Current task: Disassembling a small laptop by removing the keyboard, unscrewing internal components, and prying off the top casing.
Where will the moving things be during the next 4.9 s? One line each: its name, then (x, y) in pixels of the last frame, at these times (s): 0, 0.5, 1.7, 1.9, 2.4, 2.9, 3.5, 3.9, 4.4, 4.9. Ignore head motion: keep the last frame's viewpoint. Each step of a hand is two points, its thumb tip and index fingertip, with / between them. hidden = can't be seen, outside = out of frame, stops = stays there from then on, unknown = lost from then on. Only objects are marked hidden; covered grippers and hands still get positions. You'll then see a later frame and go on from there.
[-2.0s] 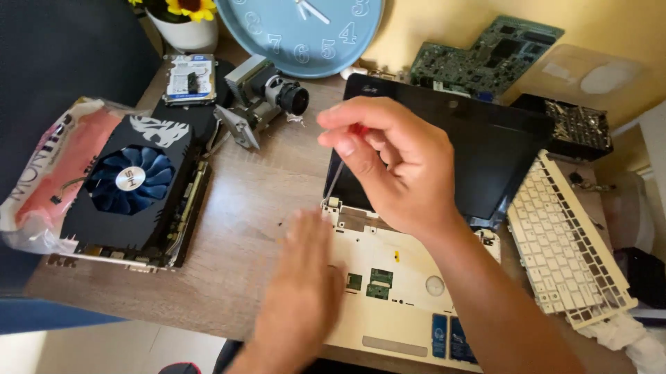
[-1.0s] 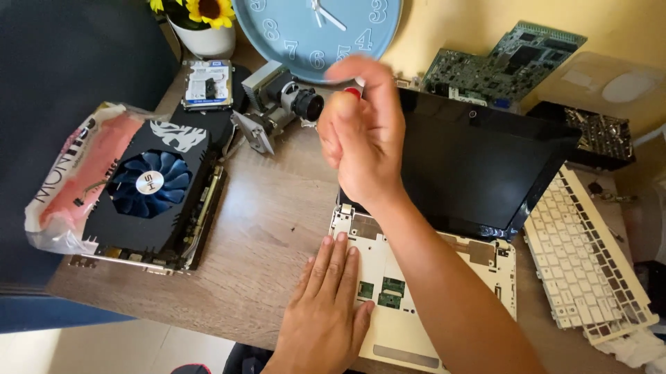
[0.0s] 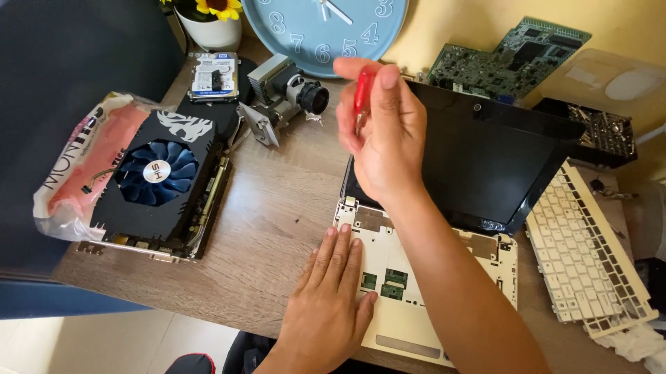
red-handled screwdriver: (361, 104) (362, 88) (361, 114) (363, 112) (363, 115) (363, 91) (403, 104) (628, 241) (508, 350) (502, 347)
left hand: (373, 291)/(357, 242) (371, 291)/(357, 242) (373, 292)/(356, 242) (372, 292)/(356, 242) (372, 292)/(356, 242) (373, 291)/(357, 242) (336, 210)/(341, 192) (339, 203)/(337, 207) (341, 199)/(334, 203) (349, 196)/(336, 199)
right hand: (391, 78)/(340, 71) (375, 95)/(358, 79) (388, 93)/(343, 107) (384, 98)/(359, 103) (394, 93)/(339, 104) (365, 102)/(350, 101) (453, 66)/(383, 58) outside/(592, 231) (489, 365)/(498, 334) (481, 356)/(485, 327)

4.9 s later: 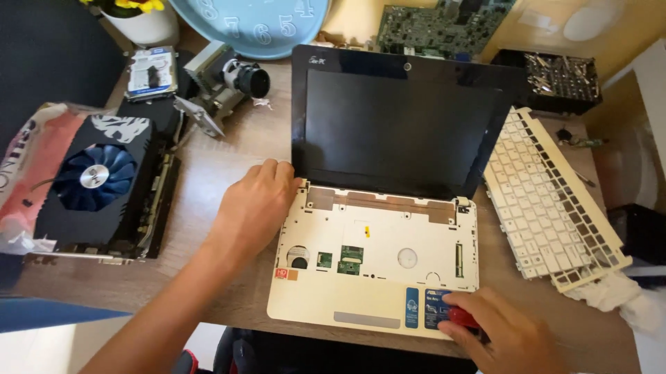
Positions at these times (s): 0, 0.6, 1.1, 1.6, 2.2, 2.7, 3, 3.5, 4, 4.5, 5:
red-handled screwdriver: (463, 317) (463, 318) (474, 312) (475, 312) (473, 313) (473, 312) (474, 312) (475, 314) (474, 312) (497, 303) (498, 283)
left hand: (296, 181)/(282, 186) (286, 182)/(279, 193) (266, 191)/(287, 183) (278, 180)/(278, 194) (290, 182)/(281, 190) (278, 175)/(279, 176) (286, 183)/(286, 184) (278, 181)/(282, 186) (233, 196)/(223, 205) (277, 195)/(278, 175) (348, 197)/(334, 191)
right hand: (442, 327)/(447, 299) (443, 324)/(446, 299) (457, 320)/(464, 291) (457, 319)/(464, 292) (457, 320)/(464, 292) (455, 321)/(462, 293) (456, 321)/(463, 293) (460, 321)/(461, 289) (456, 329)/(456, 297) (469, 315)/(476, 281) (501, 277)/(494, 267)

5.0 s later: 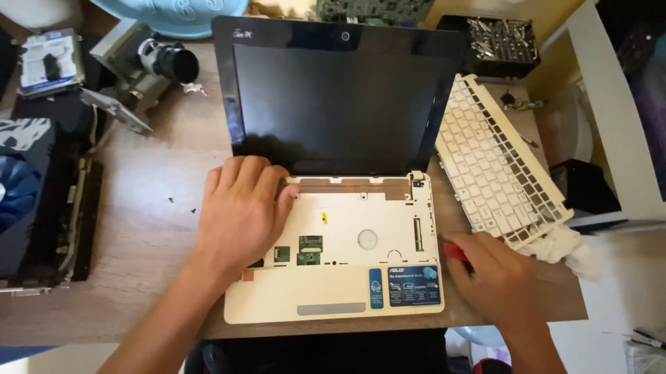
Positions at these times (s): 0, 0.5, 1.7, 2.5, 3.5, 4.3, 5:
red-handled screwdriver: (455, 252) (452, 253) (470, 239) (435, 225) (517, 204) (455, 186) (448, 212)
left hand: (295, 186)/(280, 181) (287, 183)/(281, 181) (315, 189)/(310, 197) (206, 237)/(216, 221) (400, 272)/(412, 261) (425, 198)/(422, 184) (448, 185)/(439, 183)
right hand: (457, 247)/(450, 237) (455, 248)/(448, 239) (455, 241)/(453, 222) (425, 234)/(437, 228) (486, 203)/(480, 186) (457, 210)/(458, 189) (441, 266)/(436, 237)

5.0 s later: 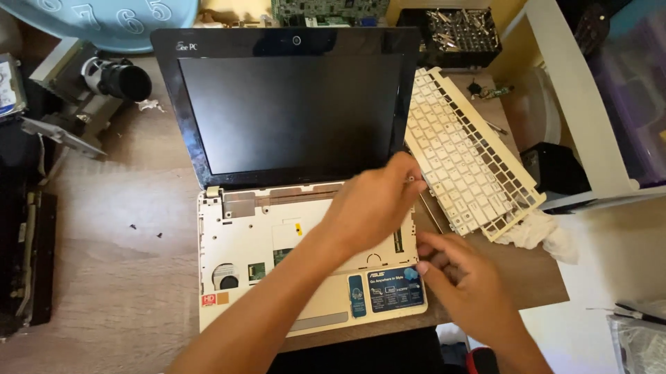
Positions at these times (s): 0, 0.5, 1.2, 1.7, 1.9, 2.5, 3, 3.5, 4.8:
left hand: (419, 185)/(411, 183) (421, 178)/(413, 183) (423, 177)/(418, 175) (346, 294)/(345, 257) (329, 351)/(308, 294) (323, 334)/(313, 286) (326, 335)/(313, 286) (325, 333)/(312, 289) (328, 344)/(302, 316)
right hand: (421, 266)/(415, 237) (419, 259)/(418, 265) (428, 273)/(424, 254) (421, 273)/(419, 255) (416, 291)/(418, 261) (421, 293)/(425, 252) (407, 298)/(410, 258) (412, 296)/(414, 254) (407, 291)/(419, 266)

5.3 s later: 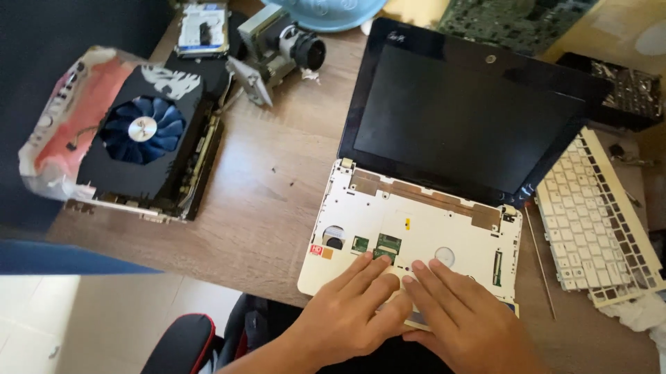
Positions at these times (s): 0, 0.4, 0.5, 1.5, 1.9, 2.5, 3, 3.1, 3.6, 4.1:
red-handled screwdriver: (537, 251) (537, 251) (537, 251) (537, 251) (537, 251) (537, 240) (596, 290) (568, 265) (512, 256) (482, 271)
left hand: (411, 313)/(399, 299) (374, 315)/(352, 272) (343, 306)/(303, 242) (326, 294)/(303, 248) (325, 293)/(301, 251) (326, 294)/(302, 251) (330, 289)/(303, 250) (331, 290)/(303, 250) (331, 292)/(302, 251) (362, 305)/(329, 233)

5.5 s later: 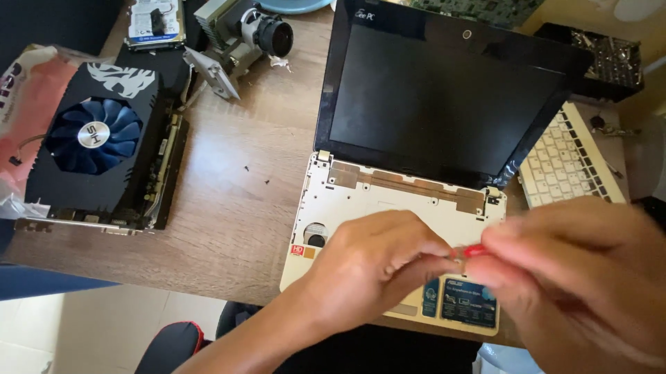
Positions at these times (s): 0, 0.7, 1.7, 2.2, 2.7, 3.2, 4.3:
red-handled screwdriver: (465, 252) (476, 269) (479, 269) (479, 261) (480, 272) (475, 279) (472, 281)
hard drive with blue and white label: (155, 22) (155, 22) (155, 22) (166, 11) (208, 69) (237, 213) (237, 222)
left hand: (459, 272)/(446, 260) (209, 47)/(208, 24) (245, 67)/(237, 87) (192, 30)/(139, 4) (200, 94)/(173, 89) (256, 241)/(228, 198) (202, 206)/(204, 227)
right hand: (480, 261)/(492, 233) (479, 271)/(505, 227) (467, 283)/(479, 234) (472, 280)/(489, 234) (472, 288)/(491, 247) (477, 289)/(490, 255) (475, 291)/(481, 257)

